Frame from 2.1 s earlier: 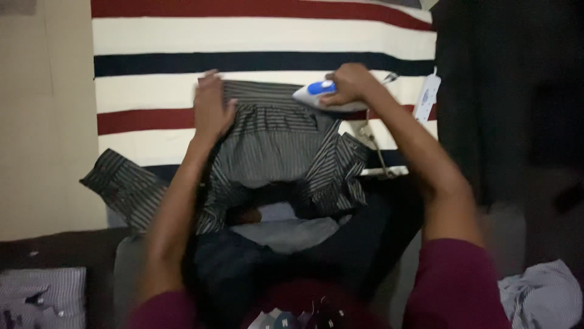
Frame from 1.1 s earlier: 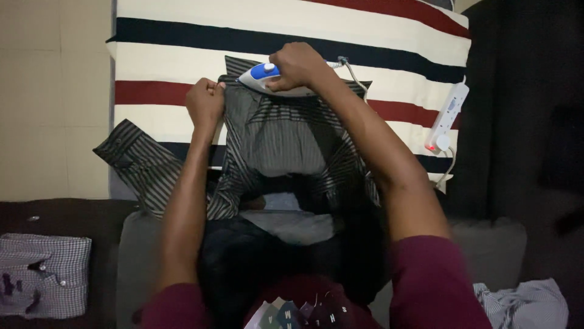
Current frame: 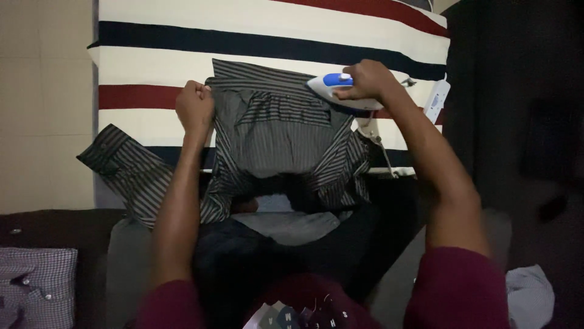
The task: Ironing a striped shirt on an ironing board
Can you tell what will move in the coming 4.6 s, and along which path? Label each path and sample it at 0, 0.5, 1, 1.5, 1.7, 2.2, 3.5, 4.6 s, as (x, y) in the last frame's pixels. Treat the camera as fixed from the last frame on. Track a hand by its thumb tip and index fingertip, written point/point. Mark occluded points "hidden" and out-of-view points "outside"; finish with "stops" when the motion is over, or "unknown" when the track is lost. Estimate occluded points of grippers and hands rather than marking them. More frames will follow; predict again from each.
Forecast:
blue and white iron: (343, 90) (303, 87) (260, 77) (255, 74) (283, 80) (333, 84) (332, 79) (384, 92)
right hand: (334, 97)/(347, 82) (297, 94)/(306, 75) (254, 79)/(267, 65) (248, 75)/(262, 60) (276, 84)/(287, 68) (328, 91)/(338, 73) (327, 85)/(338, 67) (373, 91)/(391, 70)

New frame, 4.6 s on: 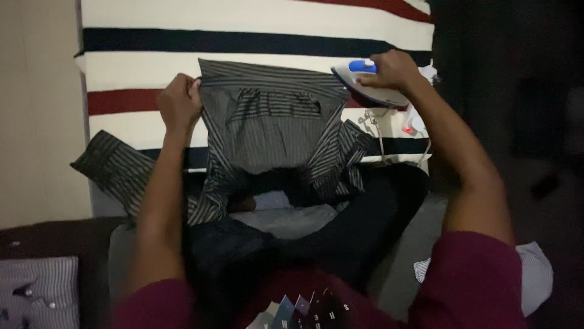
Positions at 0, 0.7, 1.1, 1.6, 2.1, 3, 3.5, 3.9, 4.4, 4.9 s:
blue and white iron: (369, 80) (282, 70) (239, 72) (234, 73) (227, 71) (226, 77) (236, 73) (239, 79) (326, 84) (261, 74)
left hand: (197, 78)/(191, 86) (196, 81)/(190, 86) (194, 86)/(184, 79) (192, 86)/(184, 83) (189, 87)/(180, 84) (186, 89)/(177, 86) (185, 88)/(178, 85) (187, 92)/(180, 89) (188, 91)/(182, 88) (184, 87)/(179, 85)
right hand: (357, 80)/(375, 58) (278, 72)/(290, 55) (231, 80)/(241, 62) (221, 76)/(234, 59) (221, 77)/(233, 59) (221, 84)/(232, 66) (229, 77)/(239, 62) (230, 82)/(241, 65) (318, 90)/(327, 72) (256, 79)/(269, 63)

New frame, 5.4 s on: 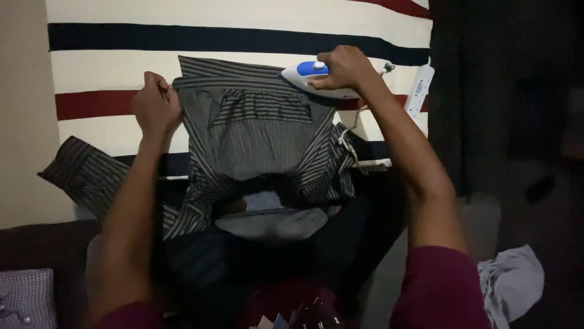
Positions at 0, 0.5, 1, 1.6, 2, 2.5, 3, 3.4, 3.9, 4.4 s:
blue and white iron: (320, 79) (232, 70) (209, 75) (307, 79) (247, 80) (209, 77) (256, 66) (340, 81) (377, 38) (368, 24)
right hand: (312, 85)/(321, 64) (226, 73)/(239, 56) (202, 81)/(214, 65) (298, 84)/(309, 65) (242, 85)/(252, 67) (207, 84)/(217, 64) (248, 68)/(261, 53) (329, 83)/(347, 70) (366, 43)/(380, 41) (371, 29)/(373, 29)

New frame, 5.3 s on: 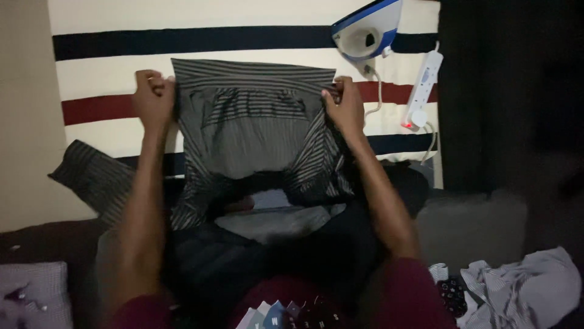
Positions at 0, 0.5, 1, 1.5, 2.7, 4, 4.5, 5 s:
left hand: (173, 79)/(160, 77) (173, 87)/(169, 74) (160, 82)/(155, 75) (157, 86)/(151, 81) (171, 85)/(161, 80) (272, 90)/(263, 83) (208, 85)/(189, 84) (171, 89)/(165, 88)
right hand: (326, 93)/(338, 83) (316, 88)/(322, 72) (321, 82)/(324, 74) (318, 82)/(321, 78) (308, 87)/(313, 83) (308, 90)/(312, 83) (307, 90)/(312, 85) (310, 88)/(314, 88)

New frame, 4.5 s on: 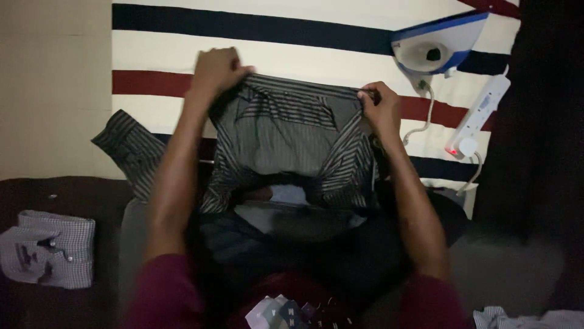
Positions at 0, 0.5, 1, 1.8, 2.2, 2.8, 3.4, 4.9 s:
left hand: (256, 73)/(237, 68) (219, 71)/(212, 68) (215, 67)/(207, 64) (296, 112)/(283, 78) (303, 108)/(281, 79) (293, 133)/(284, 117) (340, 170)/(330, 166) (227, 76)/(203, 69)
right hand: (359, 94)/(365, 89) (362, 92)/(366, 92) (360, 92)/(365, 90) (313, 121)/(325, 87) (317, 118)/(334, 83) (318, 163)/(329, 165) (335, 192)/(340, 195) (357, 95)/(360, 92)

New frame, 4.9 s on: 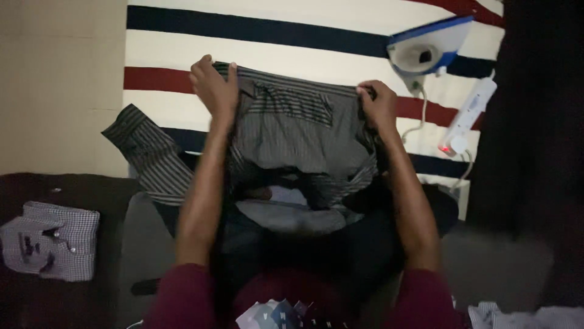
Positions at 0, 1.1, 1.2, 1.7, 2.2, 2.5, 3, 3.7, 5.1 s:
blue and white iron: (426, 48) (426, 48) (426, 48) (418, 45) (385, 77) (354, 80) (329, 84) (286, 75) (277, 76)
dark striped shirt: (290, 142) (288, 137) (282, 135) (282, 135) (282, 135) (282, 135) (284, 138) (279, 136) (277, 139)
left hand: (235, 68)/(213, 60) (339, 114)/(338, 91) (348, 115)/(344, 89) (360, 113)/(358, 85) (345, 119)/(336, 91) (305, 107)/(291, 85) (224, 72)/(218, 79) (228, 69)/(219, 78) (229, 69)/(224, 75)
right hand: (357, 89)/(360, 87) (374, 90)/(380, 83) (396, 90)/(400, 89) (417, 55)/(439, 46) (399, 85)/(398, 66) (360, 85)/(361, 72) (334, 87)/(333, 69) (283, 79)/(288, 61) (277, 75)/(280, 58)

